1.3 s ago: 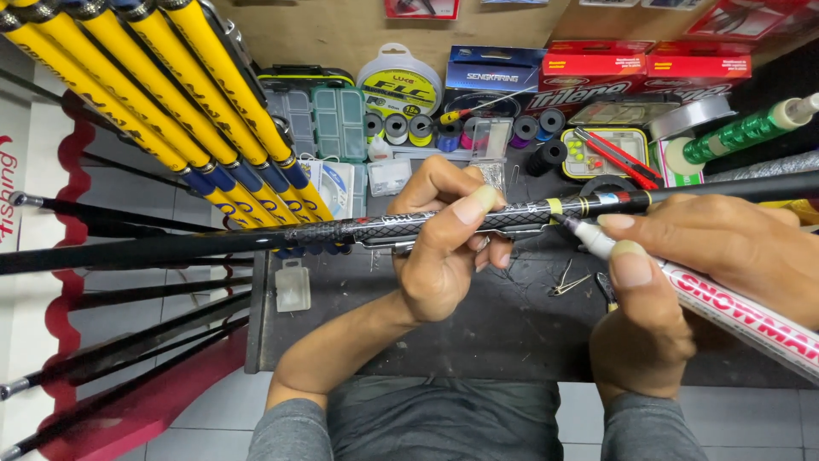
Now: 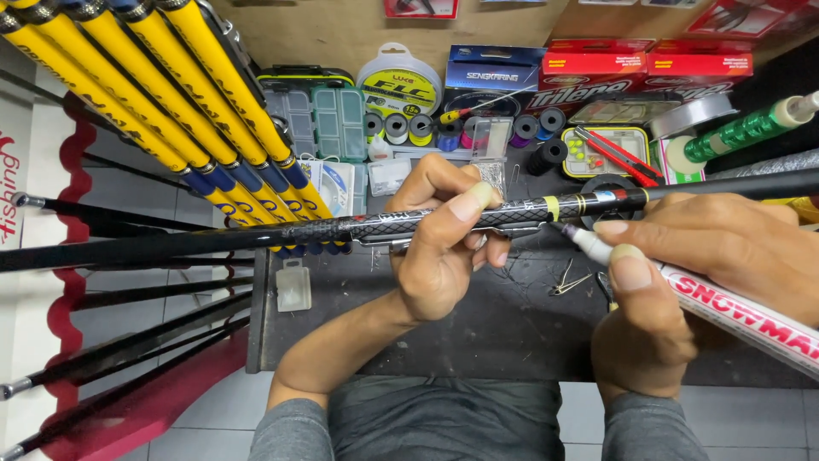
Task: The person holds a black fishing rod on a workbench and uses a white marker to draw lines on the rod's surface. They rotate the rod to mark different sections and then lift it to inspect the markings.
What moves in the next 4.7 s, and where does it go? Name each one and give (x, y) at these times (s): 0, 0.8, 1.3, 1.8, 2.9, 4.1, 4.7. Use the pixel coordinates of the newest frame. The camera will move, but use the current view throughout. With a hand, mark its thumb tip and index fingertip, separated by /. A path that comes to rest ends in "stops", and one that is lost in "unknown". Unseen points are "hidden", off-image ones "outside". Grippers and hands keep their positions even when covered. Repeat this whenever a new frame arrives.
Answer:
black fishing rod: (409, 224) (409, 224) (407, 223) (415, 214) (417, 207) (409, 222) (407, 220)
white Snowman marker: (710, 302) (708, 301) (706, 296) (590, 441) (607, 424) (708, 311) (703, 307)
left hand: (474, 198)/(480, 209) (467, 196)/(482, 205) (468, 193)/(478, 206) (458, 181)/(475, 195) (452, 174)/(484, 192) (460, 169)/(517, 204) (458, 159)/(516, 199)
right hand: (634, 240)/(617, 233) (633, 233)/(615, 225) (643, 250)/(623, 221) (593, 402)/outside (611, 425)/(524, 381) (649, 257)/(624, 221) (640, 249)/(617, 218)

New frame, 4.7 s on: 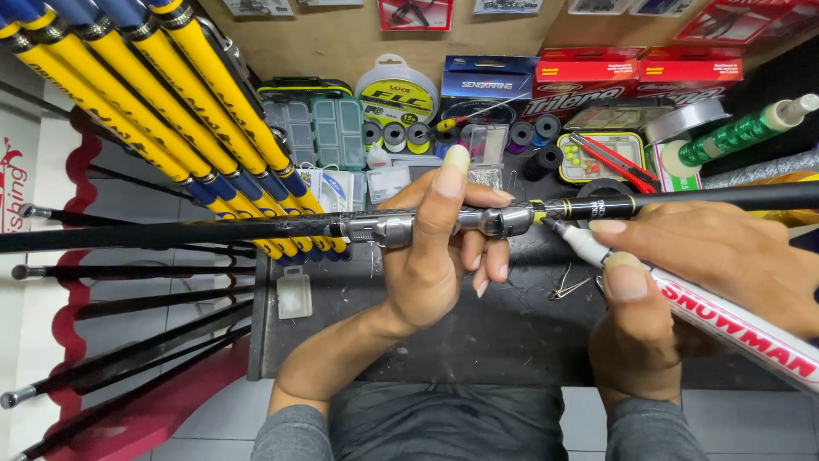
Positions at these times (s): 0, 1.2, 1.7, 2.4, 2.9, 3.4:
white Snowman marker: (691, 307) (690, 302) (687, 298) (688, 289) stops
right hand: (629, 251)/(606, 221) (627, 246)/(610, 222) (616, 241)/(597, 224) (619, 229)/(602, 222) stops

